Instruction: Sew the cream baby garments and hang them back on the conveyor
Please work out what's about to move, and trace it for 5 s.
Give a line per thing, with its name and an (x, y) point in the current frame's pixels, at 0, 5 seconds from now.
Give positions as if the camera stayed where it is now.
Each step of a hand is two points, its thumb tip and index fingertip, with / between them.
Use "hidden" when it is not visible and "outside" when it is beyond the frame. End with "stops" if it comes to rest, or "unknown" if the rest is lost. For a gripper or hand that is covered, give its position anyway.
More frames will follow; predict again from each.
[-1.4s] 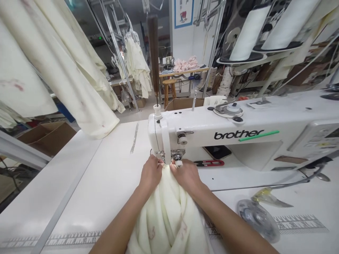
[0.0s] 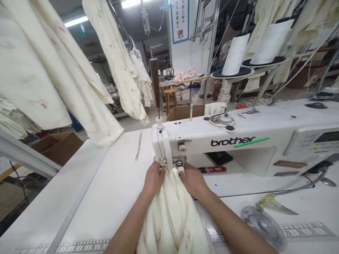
cream baby garment: (171, 215) outside

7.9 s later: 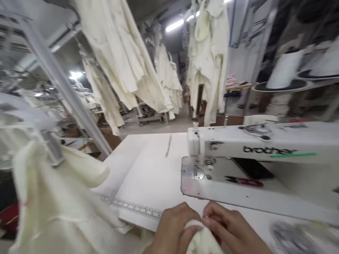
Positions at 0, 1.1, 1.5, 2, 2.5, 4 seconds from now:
cream baby garment: (200, 240) (200, 224) (198, 214) (199, 213) (198, 209) (200, 208)
left hand: (200, 224)/(205, 224) (196, 192)/(198, 194) (195, 174)/(195, 176) (193, 171)/(194, 173) (192, 171)/(194, 173) (192, 169)/(192, 170)
right hand: (202, 214)/(211, 226) (208, 196)/(202, 200) (204, 175)/(206, 180) (209, 176)/(207, 178) (208, 173)/(207, 176) (209, 168)/(208, 171)

